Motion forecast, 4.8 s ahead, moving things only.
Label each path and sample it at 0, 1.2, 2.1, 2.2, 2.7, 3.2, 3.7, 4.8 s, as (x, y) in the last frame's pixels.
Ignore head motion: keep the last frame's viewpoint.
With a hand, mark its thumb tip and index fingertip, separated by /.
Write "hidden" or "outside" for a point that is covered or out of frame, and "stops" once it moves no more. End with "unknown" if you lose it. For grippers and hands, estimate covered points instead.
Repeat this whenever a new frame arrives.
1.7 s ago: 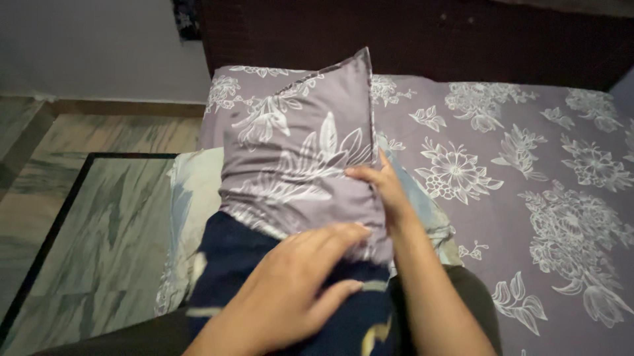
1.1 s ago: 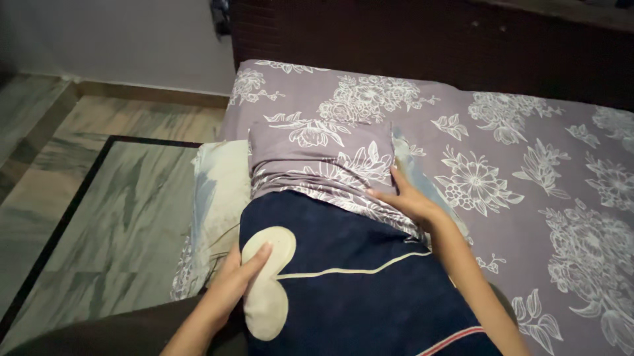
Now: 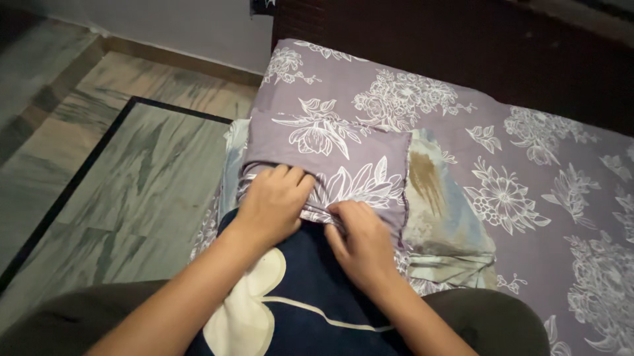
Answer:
purple floral pillowcase: (329, 170) (309, 184) (335, 196) (328, 191) (328, 183) (340, 185) (338, 188) (331, 219)
navy pillow with hearts: (302, 292) (287, 317) (324, 322) (317, 321) (332, 299) (344, 303) (348, 322) outside
left hand: (301, 208)/(306, 188) (193, 250)/(197, 241) (257, 254)/(251, 217) (255, 242)/(249, 208) (247, 239)/(264, 229) (269, 257)/(277, 258) (270, 284)/(256, 269) (248, 343)/(262, 317)
right hand: (328, 225)/(333, 212) (309, 272)/(312, 248) (427, 280)/(425, 267) (417, 281)/(416, 264) (433, 245)/(428, 232) (455, 250)/(456, 227) (439, 259)/(433, 234) (449, 311)/(431, 271)

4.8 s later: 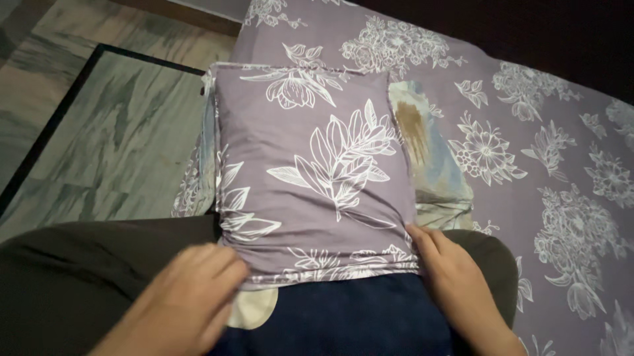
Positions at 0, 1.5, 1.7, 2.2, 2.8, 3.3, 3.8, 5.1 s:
purple floral pillowcase: (312, 176) (356, 5) (332, 39) (311, 78) (285, 43) (299, 48) (291, 59) (313, 72)
navy pillow with hearts: (332, 314) (303, 172) (306, 181) (310, 173) (382, 102) (394, 101) (379, 115) (339, 164)
left hand: (230, 302)/(244, 275) (272, 44)/(259, 15) (242, 104)/(246, 91) (232, 105)/(223, 91) (273, 90)/(265, 72) (296, 90)/(308, 89) (341, 136)/(330, 138) (246, 137)/(243, 126)
right hand: (427, 261)/(411, 225) (427, 116)/(426, 108) (394, 141)/(381, 116) (232, 222)/(213, 150) (427, 101)/(435, 64) (453, 88)/(464, 50) (427, 98)/(429, 54) (304, 174)/(293, 115)

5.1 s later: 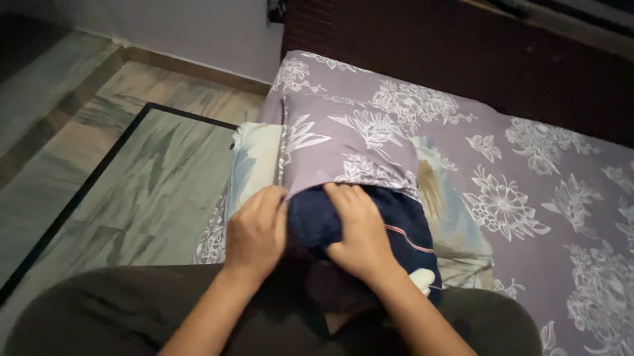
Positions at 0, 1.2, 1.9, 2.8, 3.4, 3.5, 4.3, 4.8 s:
purple floral pillowcase: (347, 148) (346, 155) (388, 123) (380, 144) (354, 138) (353, 139) (352, 158) (351, 160)
navy pillow with hearts: (367, 227) (349, 243) (307, 165) (291, 171) (333, 210) (340, 219) (328, 249) (326, 253)
left hand: (285, 201)/(284, 192) (388, 277)/(415, 242) (282, 156)/(260, 137) (279, 166)/(260, 149) (327, 235)/(340, 187) (327, 250)/(353, 197) (344, 277)/(383, 239) (348, 276)/(387, 239)
right hand: (333, 235)/(327, 183) (428, 197)/(417, 189) (344, 181)/(365, 174) (357, 232)/(353, 227) (404, 178)/(399, 175) (405, 190)/(398, 189) (396, 204)/(400, 202) (407, 220)/(403, 196)

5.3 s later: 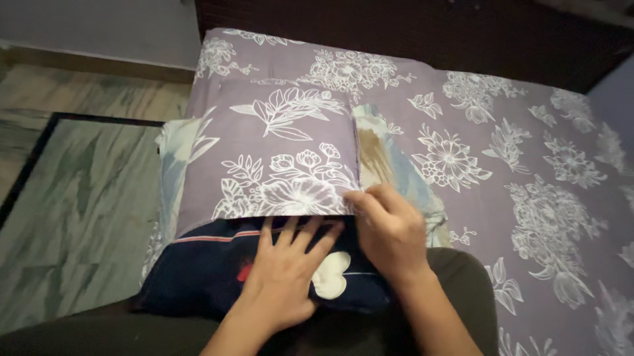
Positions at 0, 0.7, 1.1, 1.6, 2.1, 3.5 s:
purple floral pillowcase: (277, 153) (281, 160) (281, 164) (285, 162) (280, 159) (287, 124)
navy pillow with hearts: (272, 262) (281, 266) (267, 270) (281, 286) (270, 272) (283, 209)
left hand: (313, 291)/(341, 220) (307, 239)/(298, 213) (248, 210)/(252, 187) (290, 249)/(292, 238) (214, 223)/(187, 195) (263, 261)/(257, 253)
right hand: (359, 207)/(352, 193) (379, 249)/(374, 235) (256, 304)/(243, 264) (285, 292)/(287, 259) (244, 307)/(211, 252) (303, 203)/(283, 163)

